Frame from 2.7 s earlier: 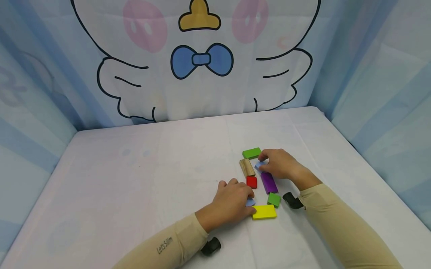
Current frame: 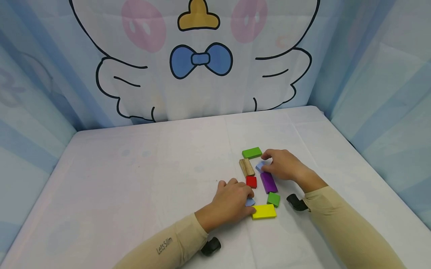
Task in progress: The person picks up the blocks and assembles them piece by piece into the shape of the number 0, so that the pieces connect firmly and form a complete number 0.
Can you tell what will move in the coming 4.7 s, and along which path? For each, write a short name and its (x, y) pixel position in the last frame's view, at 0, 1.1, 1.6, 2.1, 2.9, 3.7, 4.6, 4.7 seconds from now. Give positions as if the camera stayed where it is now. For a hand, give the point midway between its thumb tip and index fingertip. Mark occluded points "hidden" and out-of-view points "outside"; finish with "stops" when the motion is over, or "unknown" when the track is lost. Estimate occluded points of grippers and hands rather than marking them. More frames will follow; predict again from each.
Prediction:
left hand: (255, 204) (255, 204) (255, 204) (255, 204) (255, 204) (255, 204) (253, 184) (252, 184)
right hand: (262, 164) (269, 178) (270, 187) (270, 190) stops

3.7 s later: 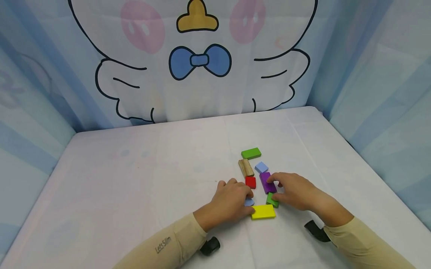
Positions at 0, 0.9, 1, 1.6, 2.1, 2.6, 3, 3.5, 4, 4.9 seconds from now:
natural wood rectangular block: (246, 167) (246, 167) (246, 167) (246, 167) (247, 168) (247, 168) (246, 168) (241, 167) (237, 170) (237, 180)
left hand: (254, 204) (252, 185) (251, 184) (249, 172) (247, 167) (246, 166) (245, 166) (240, 167) (236, 169) (237, 178)

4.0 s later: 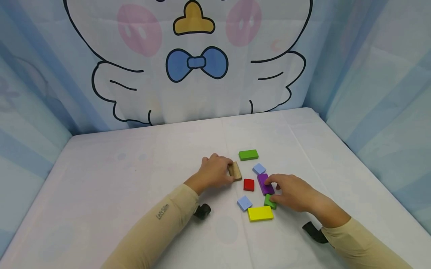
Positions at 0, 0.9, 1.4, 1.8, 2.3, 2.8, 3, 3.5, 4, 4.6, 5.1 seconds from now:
natural wood rectangular block: (235, 171) (235, 181) (236, 181) (236, 183) (238, 185) stops
left hand: (234, 170) (235, 180) (235, 180) (236, 182) (238, 183) stops

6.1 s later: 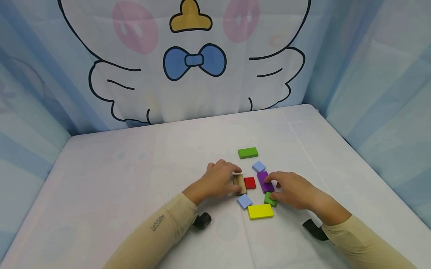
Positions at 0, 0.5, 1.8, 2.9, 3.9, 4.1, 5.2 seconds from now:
red square block: (250, 183) (250, 183) (250, 182) (247, 173) (238, 166) stops
left hand: (243, 180) (251, 179) (254, 181) (251, 171) (241, 164) (240, 164) (237, 164)

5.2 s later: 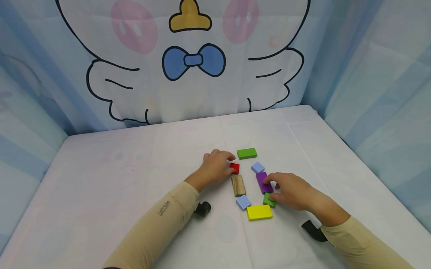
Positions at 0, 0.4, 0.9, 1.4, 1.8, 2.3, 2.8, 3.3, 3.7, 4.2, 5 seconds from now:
left hand: (236, 165) (236, 164) (237, 165) (237, 165) (237, 166) (237, 166) (237, 166) (237, 166) (237, 166) (240, 160) (241, 152)

